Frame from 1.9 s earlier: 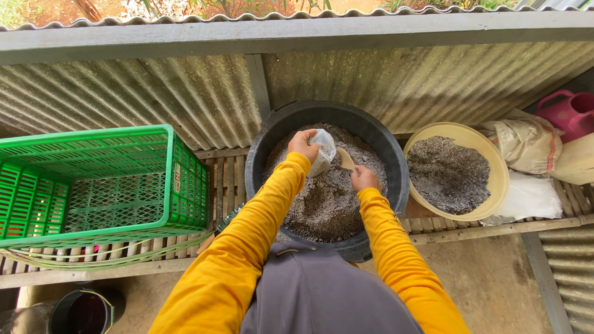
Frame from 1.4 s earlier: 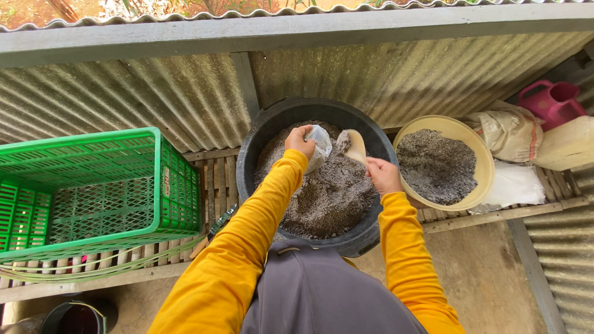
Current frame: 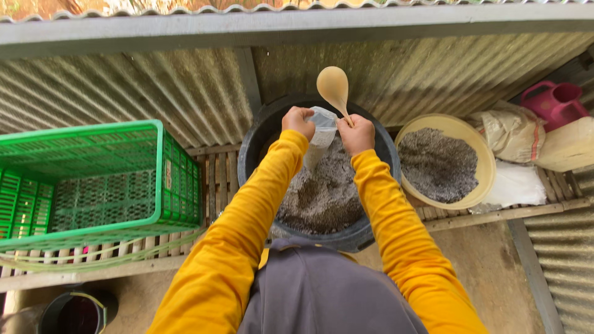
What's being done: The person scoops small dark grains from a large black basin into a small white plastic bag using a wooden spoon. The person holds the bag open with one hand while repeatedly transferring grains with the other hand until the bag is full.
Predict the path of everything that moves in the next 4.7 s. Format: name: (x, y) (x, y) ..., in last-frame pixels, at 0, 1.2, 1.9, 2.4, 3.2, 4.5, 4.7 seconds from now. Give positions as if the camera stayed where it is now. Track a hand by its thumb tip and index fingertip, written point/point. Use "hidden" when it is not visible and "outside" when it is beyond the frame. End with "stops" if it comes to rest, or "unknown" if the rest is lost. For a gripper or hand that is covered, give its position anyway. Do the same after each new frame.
small white plastic bag: (321, 135) (319, 140) (323, 148) (321, 142) stops
wooden spoon: (337, 96) (345, 172) (334, 129) (355, 184) (370, 141) (348, 173) (359, 152)
left hand: (308, 122)/(311, 112) (309, 133)/(312, 123) (317, 132)/(315, 116) stops
right hand: (338, 120)/(342, 126) (355, 179)/(355, 180) (348, 144)/(350, 136) (365, 187)/(367, 189) (391, 152)/(390, 148) (360, 180)/(359, 181) (374, 167)/(371, 163)

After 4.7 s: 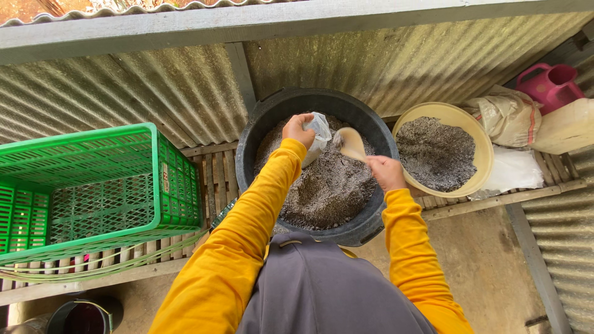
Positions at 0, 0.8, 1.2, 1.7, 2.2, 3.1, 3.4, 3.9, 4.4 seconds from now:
wooden spoon: (354, 148) (358, 174) (345, 181) (365, 146) (334, 125) (340, 166) (355, 130) (342, 108) (316, 100)
right hand: (370, 161)/(366, 158) (366, 178)/(368, 179) (354, 187)/(356, 187) (384, 158)/(380, 154) (349, 146)/(352, 134) (353, 175)/(351, 175) (373, 146)/(371, 141) (346, 129)/(349, 131) (329, 121)/(332, 124)

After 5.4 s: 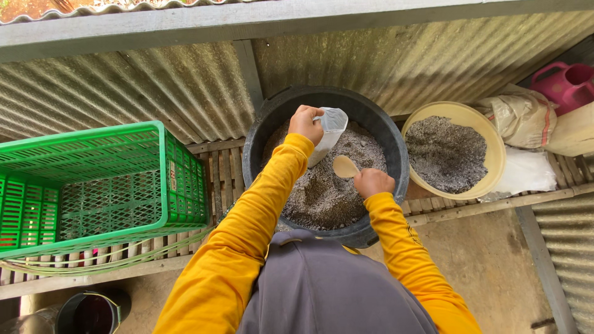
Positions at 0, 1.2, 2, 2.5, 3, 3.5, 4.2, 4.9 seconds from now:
wooden spoon: (348, 168) (353, 121) (363, 189) (381, 138) (376, 121) (363, 175) (375, 125) (379, 158)
right hand: (360, 173)/(363, 176) (370, 126)/(372, 129) (373, 191)/(377, 193) (405, 151)/(404, 148) (388, 140)/(391, 133) (371, 181)/(373, 180) (394, 142)/(389, 134) (390, 165)/(391, 163)

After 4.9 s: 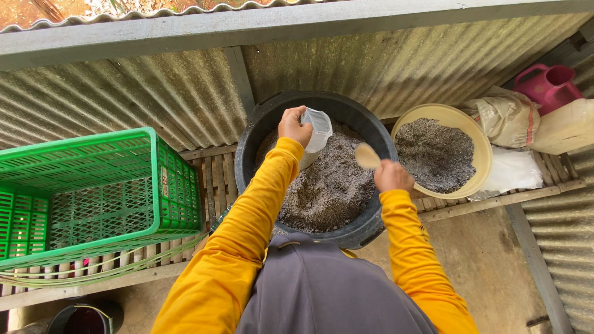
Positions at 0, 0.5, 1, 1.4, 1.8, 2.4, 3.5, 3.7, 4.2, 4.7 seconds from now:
wooden spoon: (369, 158) (363, 180) (346, 117) (368, 137) (355, 183) (364, 130) (353, 179) (353, 175) (349, 120) (364, 199)
right hand: (380, 164)/(381, 163) (374, 187)/(375, 189) (363, 132)/(365, 123) (381, 155)/(383, 146) (365, 191)/(366, 189) (382, 148)/(380, 141) (360, 185)/(361, 185) (363, 184)/(361, 186) (367, 139)/(366, 129) (375, 194)/(384, 193)

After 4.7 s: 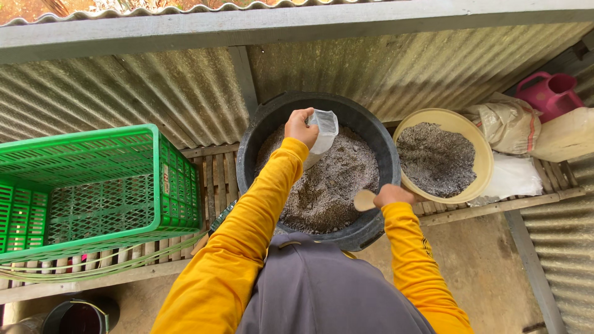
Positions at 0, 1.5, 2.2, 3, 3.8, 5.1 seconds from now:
wooden spoon: (367, 200) (337, 126) (355, 179) (361, 126) (366, 171) (332, 128)
left hand: (314, 124)/(313, 109) (318, 124)/(317, 108) (306, 124)/(305, 107) (312, 125)/(314, 109) (302, 123)/(302, 108) (315, 125)/(314, 109)
right hand: (378, 196)/(387, 195) (353, 140)/(356, 132) (364, 189)/(365, 187) (378, 145)/(377, 138) (372, 183)/(376, 179) (347, 148)/(350, 134)

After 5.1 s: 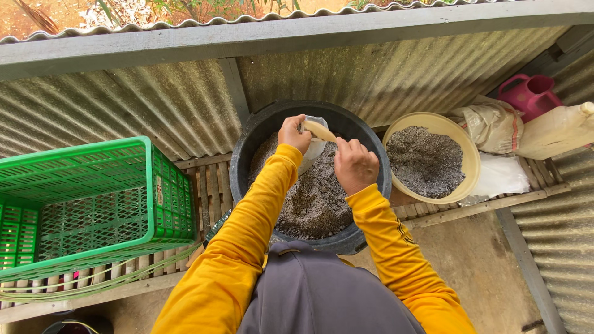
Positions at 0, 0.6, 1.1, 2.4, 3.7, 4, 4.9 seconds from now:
wooden spoon: (322, 133) (356, 197) (356, 189) (342, 169) (354, 133) (345, 182) (339, 128)
right hand: (337, 151)/(339, 137) (367, 202)/(368, 202) (367, 197)/(365, 196) (352, 178)/(353, 173) (368, 151)/(370, 143) (355, 192)/(356, 187) (356, 138)/(356, 132)

